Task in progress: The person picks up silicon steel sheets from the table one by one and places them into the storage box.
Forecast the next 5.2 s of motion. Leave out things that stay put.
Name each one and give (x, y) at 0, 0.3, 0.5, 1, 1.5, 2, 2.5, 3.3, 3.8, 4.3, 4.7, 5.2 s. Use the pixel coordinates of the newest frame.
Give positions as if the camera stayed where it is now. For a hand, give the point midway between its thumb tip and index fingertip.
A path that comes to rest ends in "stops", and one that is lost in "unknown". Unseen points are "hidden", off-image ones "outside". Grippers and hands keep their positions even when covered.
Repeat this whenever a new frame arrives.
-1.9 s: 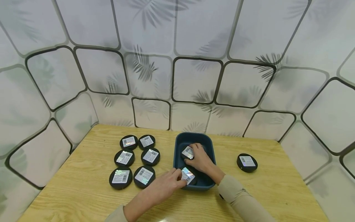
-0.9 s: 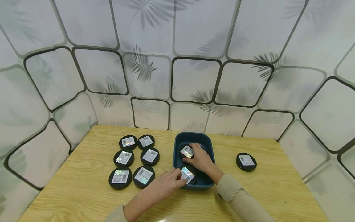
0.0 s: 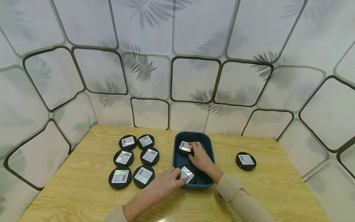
right hand: (189, 149) (189, 149) (189, 149) (189, 149) (190, 149) (192, 146) (204, 145) (220, 148) (231, 150) (239, 155) (241, 155) (242, 157)

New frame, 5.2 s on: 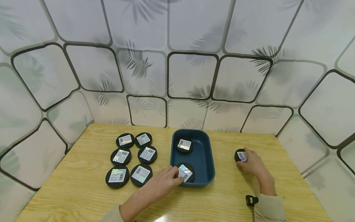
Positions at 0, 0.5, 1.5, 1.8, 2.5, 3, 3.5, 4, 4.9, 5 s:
black round silicon steel sheet with label: (243, 157) (242, 159) (242, 162) (242, 163) (241, 165) (241, 164) (240, 164) (235, 164) (228, 162) (228, 162)
right hand: (241, 154) (241, 158) (240, 160) (240, 162) (239, 162) (238, 162) (237, 161) (233, 162) (226, 161) (226, 161)

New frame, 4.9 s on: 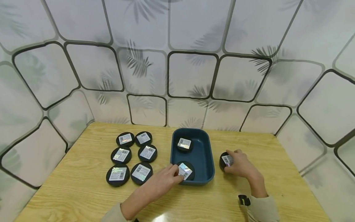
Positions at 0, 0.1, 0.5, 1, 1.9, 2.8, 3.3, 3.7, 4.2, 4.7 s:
black round silicon steel sheet with label: (227, 161) (228, 161) (225, 160) (221, 158) (215, 152) (200, 152) (198, 155) (197, 157) stops
right hand: (226, 160) (226, 159) (223, 159) (219, 157) (212, 150) (198, 150) (195, 154) (195, 155) stops

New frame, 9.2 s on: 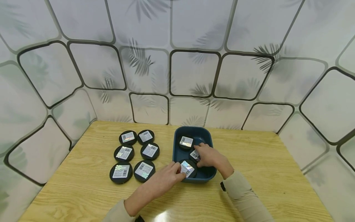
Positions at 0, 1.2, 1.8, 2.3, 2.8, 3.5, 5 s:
right hand: (195, 156) (202, 161) (205, 175) (205, 179) stops

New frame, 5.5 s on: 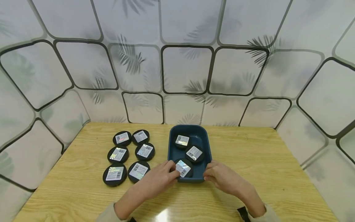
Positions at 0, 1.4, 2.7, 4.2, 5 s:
left hand: (178, 178) (139, 160) (118, 152) (120, 153) (122, 151)

